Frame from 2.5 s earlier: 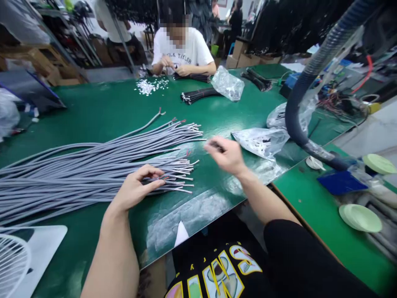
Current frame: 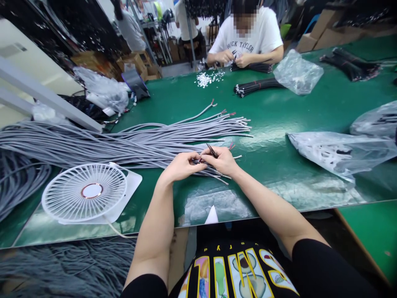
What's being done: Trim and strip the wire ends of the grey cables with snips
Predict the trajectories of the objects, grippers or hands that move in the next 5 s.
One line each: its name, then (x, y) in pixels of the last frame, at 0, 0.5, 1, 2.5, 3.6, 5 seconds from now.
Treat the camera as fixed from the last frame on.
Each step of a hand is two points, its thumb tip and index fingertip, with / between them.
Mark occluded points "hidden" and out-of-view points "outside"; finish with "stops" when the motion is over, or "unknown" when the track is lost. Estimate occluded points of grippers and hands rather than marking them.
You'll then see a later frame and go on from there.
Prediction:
black snips: (212, 151) (209, 149) (209, 147) (197, 162) (194, 161) (203, 157)
grey cable: (194, 161) (190, 160) (191, 158) (186, 164) (185, 164) (192, 158)
left hand: (205, 165)/(202, 164) (201, 165)/(198, 148) (198, 159)/(199, 153) (193, 168)/(196, 159) (188, 152)/(188, 158) (195, 154)/(196, 156)
right hand: (202, 156)/(200, 159) (197, 154)/(199, 155) (202, 148)/(202, 150) (194, 167)/(197, 162) (190, 167)/(193, 166) (192, 159)/(197, 164)

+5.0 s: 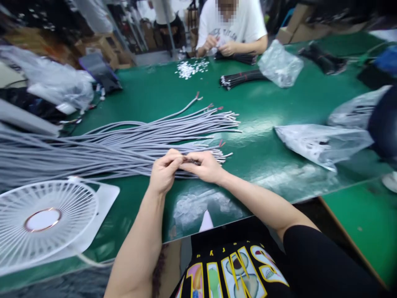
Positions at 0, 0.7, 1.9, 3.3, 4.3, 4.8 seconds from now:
black snips: (191, 161) (310, 153) (193, 159) (248, 138) (245, 140) (244, 140)
grey cable: (179, 162) (184, 163) (180, 160) (181, 112) (187, 106) (182, 112)
left hand: (182, 159)/(183, 160) (192, 165)/(195, 160) (184, 161)/(189, 157) (196, 129)/(196, 128) (189, 105)/(188, 101) (196, 137)/(195, 135)
right hand: (178, 165)/(185, 169) (297, 148)/(290, 145) (183, 164)/(191, 159) (239, 137)/(240, 144) (235, 138)/(236, 145) (235, 140)/(236, 146)

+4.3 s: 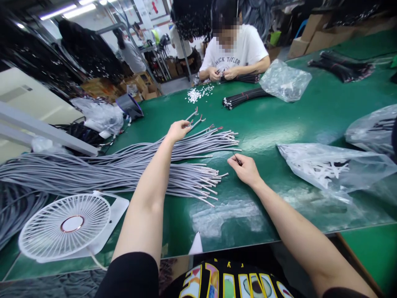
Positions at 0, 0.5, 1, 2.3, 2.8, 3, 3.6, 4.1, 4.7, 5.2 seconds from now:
black snips: (238, 161) (238, 161) (233, 164) (232, 163) (231, 164) (233, 165) (210, 158) (214, 165) (210, 168) (215, 167)
grey cable: (189, 128) (183, 135) (182, 133) hidden hidden hidden hidden hidden hidden hidden
grey cable: (188, 118) (188, 118) (181, 126) (193, 132) stops
grey cable: hidden hidden hidden hidden (188, 156) (185, 164) (185, 176) (189, 176) stops
left hand: (190, 128)/(190, 124) (195, 157)/(196, 154) (177, 131)/(171, 127) (196, 160)/(198, 160) (195, 154)/(197, 152) (191, 163)/(192, 164) (193, 172)/(197, 173) (194, 173)/(199, 170) stops
right hand: (228, 160)/(231, 165) (228, 161)/(231, 166) (224, 163)/(229, 170) (223, 165)/(227, 170) (222, 164)/(227, 170) (223, 161)/(226, 169) (202, 162)/(207, 163) (208, 169)/(210, 166) (204, 173)/(207, 172) (208, 170)/(214, 170)

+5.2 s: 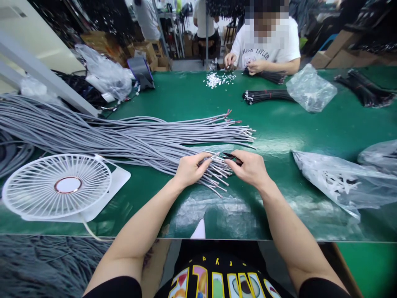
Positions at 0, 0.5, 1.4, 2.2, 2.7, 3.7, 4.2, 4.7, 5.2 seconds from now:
left hand: (210, 160)/(213, 156) (212, 163)/(214, 160) (210, 161)/(210, 160) (211, 162)/(209, 162) (211, 163)/(211, 164) (210, 160)/(207, 161) (212, 163)/(206, 164) stops
right hand: (226, 159)/(230, 161) (220, 162)/(225, 163) (226, 160)/(231, 162) (222, 162)/(227, 164) (219, 163)/(223, 164) (224, 161)/(233, 165) (220, 162)/(228, 166) (218, 162)/(225, 167) (218, 164)/(227, 169)

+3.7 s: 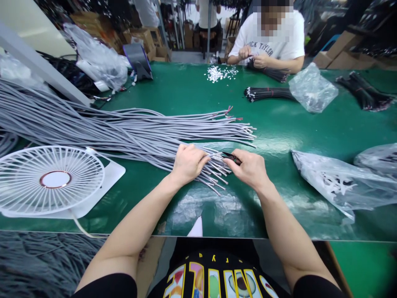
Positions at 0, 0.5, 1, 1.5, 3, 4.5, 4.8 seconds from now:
black snips: (232, 157) (228, 159) (228, 159) (228, 162) (223, 169) (230, 164) (231, 162)
grey cable: (206, 156) (207, 157) (206, 156) (207, 159) (203, 168) (205, 164) (206, 162)
left hand: (210, 158)/(206, 158) (212, 160)/(206, 162) (211, 159)/(206, 161) (211, 161)/(207, 162) (208, 169)/(209, 170) (207, 164)/(214, 164) (206, 161)/(215, 161)
right hand: (224, 159)/(232, 163) (220, 160)/(227, 164) (218, 160)/(225, 165) (219, 162)/(227, 167) (217, 173)/(224, 174) (220, 168)/(226, 171) (220, 163)/(226, 168)

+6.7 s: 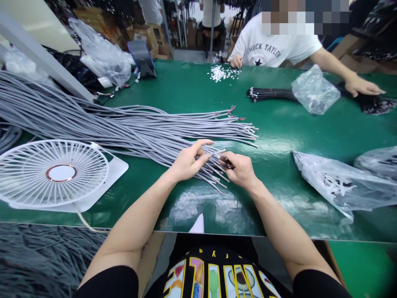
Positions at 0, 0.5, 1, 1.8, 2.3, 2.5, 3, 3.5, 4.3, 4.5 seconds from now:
left hand: (209, 156)/(213, 143) (213, 158)/(212, 156) (215, 163)/(214, 162) stops
right hand: (226, 164)/(220, 163) (227, 160)/(225, 151) (225, 165)/(219, 161) (225, 164)/(224, 152) (223, 163)/(222, 155) (223, 163)/(222, 155) (222, 164)/(221, 154) stops

